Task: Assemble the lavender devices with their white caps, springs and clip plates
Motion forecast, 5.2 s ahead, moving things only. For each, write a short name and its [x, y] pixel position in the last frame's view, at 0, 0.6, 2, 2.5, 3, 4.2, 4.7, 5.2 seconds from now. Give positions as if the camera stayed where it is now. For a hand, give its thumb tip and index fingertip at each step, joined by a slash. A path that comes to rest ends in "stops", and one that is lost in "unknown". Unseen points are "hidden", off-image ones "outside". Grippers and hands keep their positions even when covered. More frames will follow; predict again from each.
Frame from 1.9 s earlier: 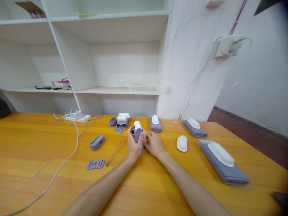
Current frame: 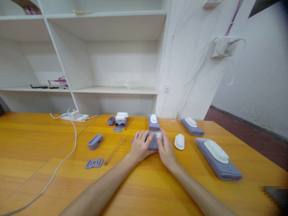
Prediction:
lavender device body: [148, 142] [148, 141] [153, 140] [154, 138] [154, 138] [156, 142] stops
translucent end cover: [159, 139] [159, 141] [165, 139] [165, 138] [166, 139] hidden hidden hidden
white oval cap: [180, 142] [180, 142] [180, 142] [180, 142] [179, 137] [155, 134] stops
left hand: [156, 149]/[154, 134] [155, 148]/[154, 135] [154, 144]/[149, 134] [153, 143]/[149, 135] [153, 143]/[149, 135] [153, 145]/[152, 140] [154, 146]/[151, 134] [154, 146]/[150, 134]
right hand: [159, 138]/[160, 129] [153, 143]/[160, 130] [162, 139]/[164, 135] [166, 139]/[167, 134] [178, 139]/[180, 134] [160, 137]/[157, 131] [162, 138]/[156, 132] [162, 139]/[164, 130]

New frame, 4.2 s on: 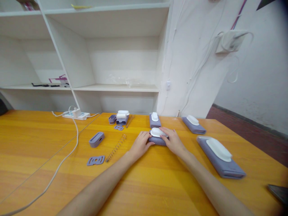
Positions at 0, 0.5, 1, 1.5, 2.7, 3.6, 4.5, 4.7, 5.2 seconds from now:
long metal spring: [117, 148] [117, 148] [117, 148] [117, 148] [117, 148] [117, 148] [117, 148] [117, 148] [127, 131]
left hand: [155, 143]/[153, 138] [155, 144]/[152, 132] [156, 144]/[151, 132] [154, 144]/[152, 130] [156, 144]/[155, 134] [156, 148]/[152, 135] [156, 145]/[153, 136] [155, 140]/[152, 135] [128, 134]/[129, 133]
right hand: [162, 135]/[158, 129] [164, 136]/[157, 130] [164, 137]/[165, 128] [162, 142]/[163, 132] [163, 137]/[163, 131] [160, 140]/[162, 133] [159, 143]/[162, 131] stops

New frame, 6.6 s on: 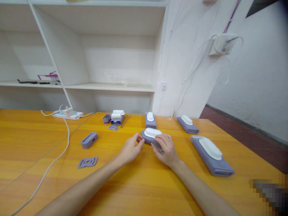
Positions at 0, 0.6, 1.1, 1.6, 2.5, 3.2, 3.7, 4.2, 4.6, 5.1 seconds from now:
long metal spring: [154, 146] [161, 142] [163, 139] [164, 136] [168, 132] [166, 137] [165, 139] [162, 144] stops
lavender clip plate: [88, 163] [90, 161] [92, 160] [94, 164] [151, 142] stops
left hand: [145, 140]/[143, 141] [105, 166]/[105, 157] [94, 164]/[96, 161] [93, 163]/[96, 163] [151, 139]/[149, 138] [150, 142]/[150, 136] [151, 143]/[151, 137] [150, 142]/[149, 135] [150, 141]/[148, 135] [150, 141]/[146, 137]
right hand: [155, 145]/[153, 141] [156, 142]/[156, 137] [158, 141]/[159, 136] [158, 139]/[160, 134] [158, 137]/[159, 136] [155, 141]/[158, 133] [153, 143]/[156, 133] [151, 143]/[152, 139] [153, 143]/[154, 137] [153, 143]/[153, 137]

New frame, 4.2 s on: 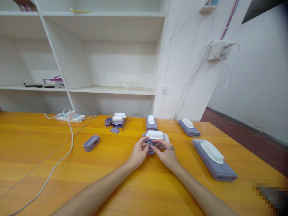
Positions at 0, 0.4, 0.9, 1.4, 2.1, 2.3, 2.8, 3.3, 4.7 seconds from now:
long metal spring: [164, 146] [165, 143] [164, 145] [164, 144] [164, 144] [161, 141] [155, 136] [152, 135] [154, 139]
right hand: [153, 146]/[153, 142] [154, 145]/[155, 140] [154, 146]/[155, 140] [155, 145]/[154, 140] [153, 146]/[154, 141] [152, 148]/[152, 142] [152, 147]/[153, 141] [154, 144]/[155, 147] [152, 146]/[155, 148]

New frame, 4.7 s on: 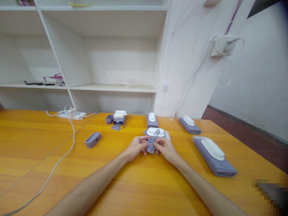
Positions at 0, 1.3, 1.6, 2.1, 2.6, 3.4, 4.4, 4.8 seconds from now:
long metal spring: [155, 136] [155, 134] [154, 135] [161, 143] [155, 135] [153, 130] [156, 126] [156, 125]
lavender clip plate: [151, 146] [152, 144] [151, 144] [151, 144] [153, 146] [153, 143] [159, 141] [160, 139]
left hand: [150, 144]/[151, 138] [151, 143]/[150, 137] [151, 143]/[149, 137] [151, 143]/[149, 138] [151, 147]/[149, 138] [150, 146]/[146, 144] [142, 138]/[143, 137] [148, 142]/[147, 129]
right hand: [153, 143]/[156, 145] [154, 143]/[156, 146] [154, 144]/[156, 146] [151, 146]/[150, 139] [151, 145]/[152, 142] [151, 147]/[151, 139] [155, 142]/[155, 139] [157, 141]/[157, 138]

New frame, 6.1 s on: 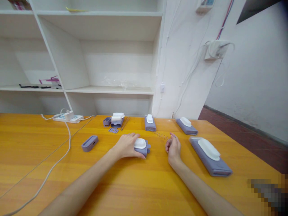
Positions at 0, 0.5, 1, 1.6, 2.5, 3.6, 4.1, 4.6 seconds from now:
lavender device body: [137, 149] [134, 138] [135, 141] [133, 138] stops
white oval cap: [139, 143] [135, 135] [137, 136] [134, 132] stops
long metal spring: [162, 136] [157, 138] [163, 129] [170, 126] [155, 141] [166, 138] [166, 142] [164, 144]
lavender clip plate: [170, 144] [168, 143] [171, 140] [167, 139] hidden [178, 137] [178, 140] [177, 144]
lavender hollow end cap: [90, 143] [90, 143] [90, 143] [90, 143] [143, 131] [149, 141] stops
left hand: [144, 158]/[140, 140] [140, 145]/[135, 131] [142, 148]/[138, 134] [110, 133]/[106, 131] [150, 135]/[143, 126] [154, 138]/[152, 138] [148, 132]/[151, 137] [149, 134]/[151, 136]
right hand: [173, 136]/[170, 133] [169, 135]/[167, 132] [171, 135]/[171, 134] [165, 136]/[169, 139] [161, 142]/[158, 139] [160, 137]/[158, 139] [158, 139]/[157, 139] [153, 141]/[152, 142]

